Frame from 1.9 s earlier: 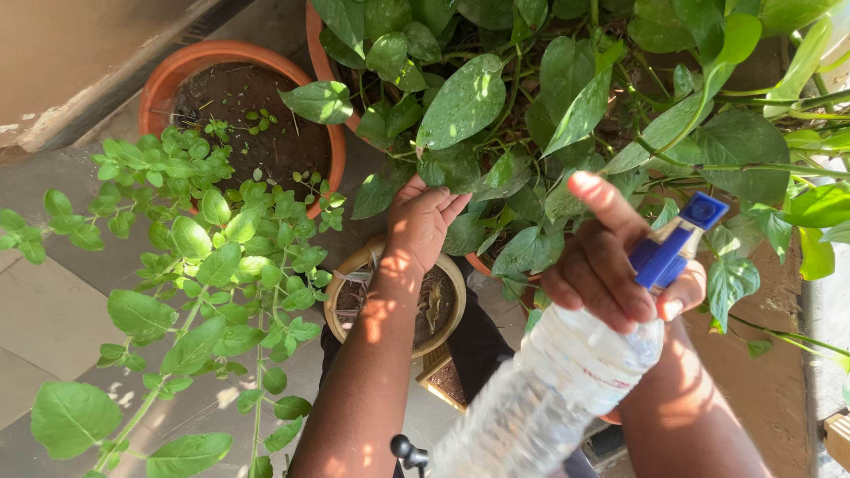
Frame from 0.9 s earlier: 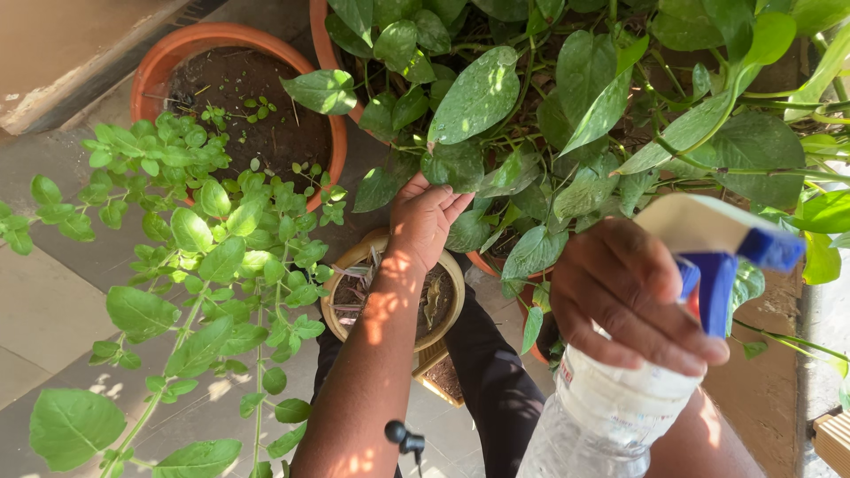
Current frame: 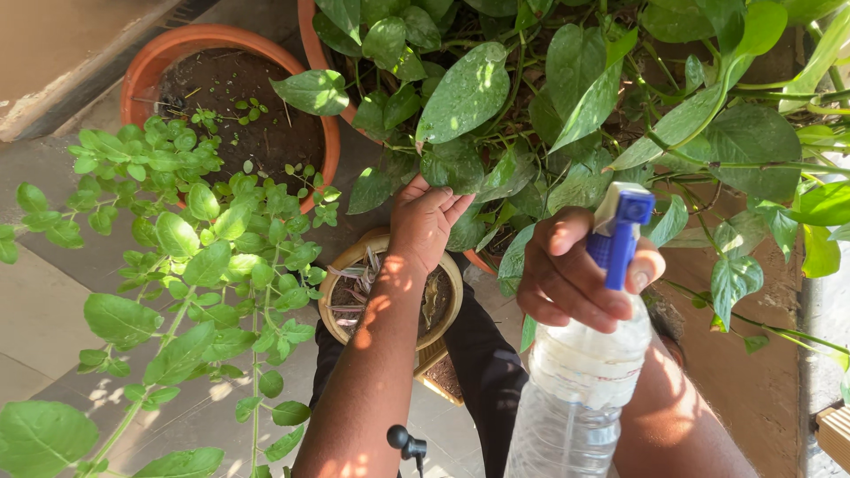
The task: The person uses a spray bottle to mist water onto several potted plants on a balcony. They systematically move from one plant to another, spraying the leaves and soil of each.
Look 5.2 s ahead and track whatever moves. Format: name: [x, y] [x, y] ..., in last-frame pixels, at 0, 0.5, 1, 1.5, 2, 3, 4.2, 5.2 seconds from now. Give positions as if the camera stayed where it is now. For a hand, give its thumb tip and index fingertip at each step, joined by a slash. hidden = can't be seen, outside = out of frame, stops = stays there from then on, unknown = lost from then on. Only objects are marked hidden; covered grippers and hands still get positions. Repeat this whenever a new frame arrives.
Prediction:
clear spray bottle with blue and white trigger head: [587, 352] [570, 347] [526, 309] [507, 280] [505, 260] [505, 254] [490, 268] [770, 438]
left hand: [448, 191]/[452, 172] [450, 192]/[452, 175] [449, 192]/[453, 173] [448, 195]/[452, 179] [449, 197]/[455, 180] [455, 201]/[457, 186] [469, 192]/[469, 183] [524, 347]/[502, 269]
right hand: [644, 286]/[563, 245] [621, 287]/[532, 249] [555, 242]/[504, 210] [570, 198]/[510, 179] [537, 237]/[515, 169] [524, 239]/[510, 173] [454, 257]/[476, 233] [742, 430]/outside

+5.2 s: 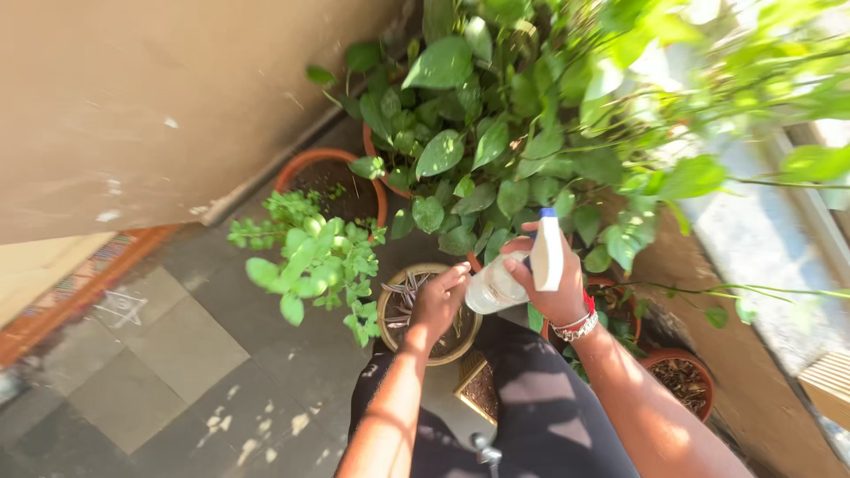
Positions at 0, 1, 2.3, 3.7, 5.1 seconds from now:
clear spray bottle with blue and white trigger head: [515, 270] [511, 351] [566, 288] [686, 334] [747, 320]
left hand: [473, 288]/[466, 265] [462, 407]/[452, 342] [465, 307]/[463, 274] [659, 204]/[660, 219] [724, 197]/[723, 200]
right hand: [506, 267]/[525, 231] [508, 316]/[526, 275] [556, 256]/[585, 209] [670, 300]/[719, 270] [730, 283]/[784, 258]

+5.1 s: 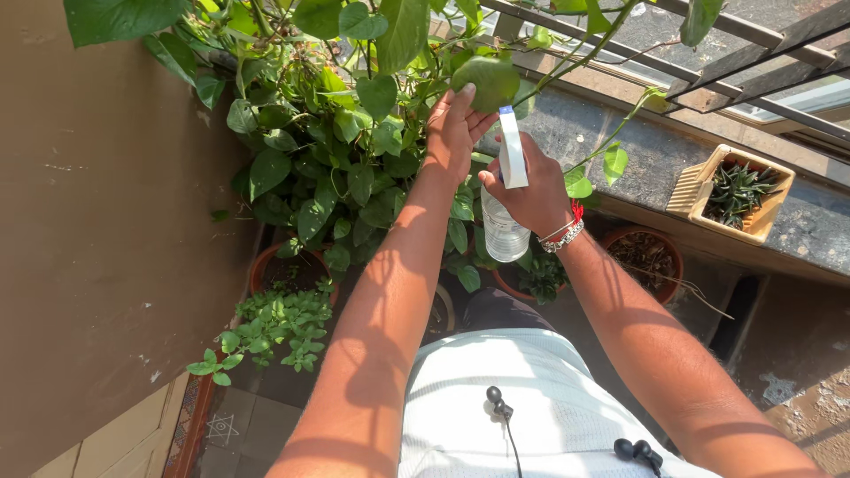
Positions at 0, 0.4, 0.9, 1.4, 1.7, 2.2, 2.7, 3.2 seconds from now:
clear spray bottle with blue and white trigger head: [506, 197] [497, 200] [497, 204] [525, 235] [528, 247] [536, 267] [559, 289] [533, 255]
left hand: [469, 89]/[476, 84] [468, 102]/[472, 88] [472, 106]/[476, 90] [414, 126]/[433, 133] [400, 145]/[420, 152] [460, 141]/[473, 149] [508, 107]/[503, 103] [486, 171]/[482, 164]
right hand: [482, 178]/[499, 137] [471, 183]/[483, 147] [473, 184]/[485, 147] [504, 217]/[518, 181] [507, 233]/[521, 197] [517, 257]/[532, 223] [540, 285]/[560, 252] [513, 251]/[528, 216]

